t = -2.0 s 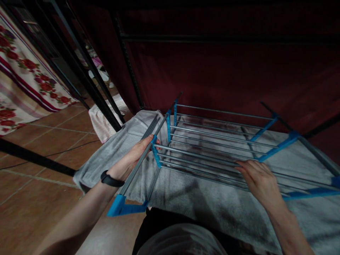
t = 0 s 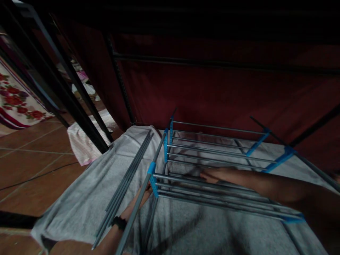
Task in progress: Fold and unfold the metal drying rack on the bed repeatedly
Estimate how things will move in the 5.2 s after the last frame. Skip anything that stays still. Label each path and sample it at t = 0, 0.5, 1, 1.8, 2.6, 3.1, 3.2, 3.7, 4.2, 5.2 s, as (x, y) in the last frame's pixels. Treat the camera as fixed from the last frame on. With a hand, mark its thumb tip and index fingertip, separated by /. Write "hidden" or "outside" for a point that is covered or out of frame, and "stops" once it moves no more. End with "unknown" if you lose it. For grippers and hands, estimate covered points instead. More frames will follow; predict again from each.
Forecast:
metal drying rack with blue connectors: (215, 174) (215, 174) (214, 174) (212, 175) (210, 175) (222, 176) (222, 176) (216, 172) stops
silver metal rod: hidden hidden (212, 152) (212, 156) (212, 158) (221, 153) (224, 152) (224, 146) stops

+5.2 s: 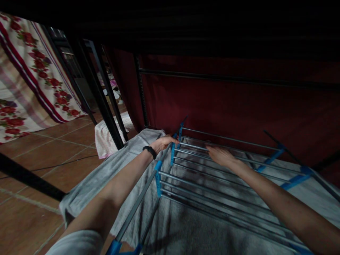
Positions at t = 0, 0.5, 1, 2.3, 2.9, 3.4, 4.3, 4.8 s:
silver metal rod: (228, 156) (230, 156) (230, 156) (230, 155) (230, 154) (229, 154) (226, 153) (221, 150)
right hand: (210, 153)/(207, 151) (203, 152)/(200, 150) (185, 148)/(181, 146) (176, 142)/(175, 139) (176, 142)/(176, 141) unknown

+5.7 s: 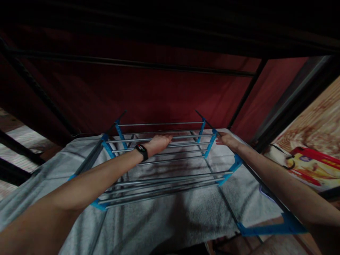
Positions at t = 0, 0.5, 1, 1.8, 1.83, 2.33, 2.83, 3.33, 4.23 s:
left hand: (172, 143)/(173, 140) (181, 141)/(181, 140) (180, 140)/(180, 139) (190, 147)/(192, 142) (192, 149)/(194, 144) (206, 178)/(207, 173) (207, 170)/(211, 169) (212, 169)/(215, 166) (213, 170)/(216, 168)
right hand: (215, 137)/(213, 134) (216, 138)/(213, 132) (216, 138)/(213, 132) (212, 137)/(213, 133) (212, 137)/(213, 133) (214, 137)/(214, 134) (226, 145)/(224, 142) (230, 149)/(224, 150) (230, 149)/(225, 152)

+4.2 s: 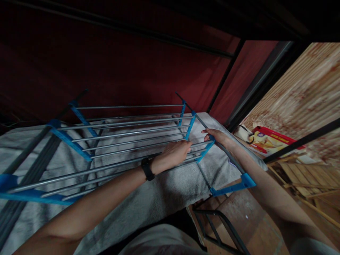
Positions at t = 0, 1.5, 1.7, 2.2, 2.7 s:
left hand: (190, 150)/(193, 149) (184, 150)/(191, 148) (184, 150)/(191, 148) (183, 153)/(179, 152) (184, 152)/(179, 153)

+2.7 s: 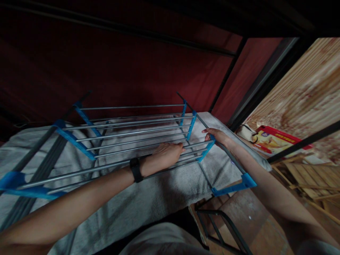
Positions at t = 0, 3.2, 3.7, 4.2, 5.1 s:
metal drying rack with blue connectors: (147, 149) (131, 155) (138, 153) (133, 154) (123, 159)
left hand: (184, 151)/(180, 152) (37, 164)/(47, 174) unknown
right hand: (206, 130)/(203, 133) (160, 160)/(167, 158) (161, 158)/(168, 157) (154, 163)/(156, 158) (133, 168)/(141, 164)

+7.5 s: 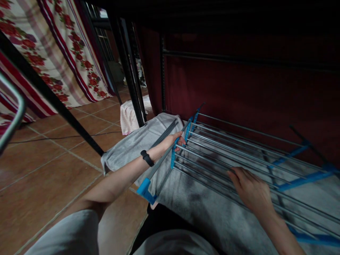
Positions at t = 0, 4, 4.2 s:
metal drying rack with blue connectors: (223, 161) (234, 164) (234, 164)
right hand: (230, 174)/(233, 173) (307, 213)/(286, 200) outside

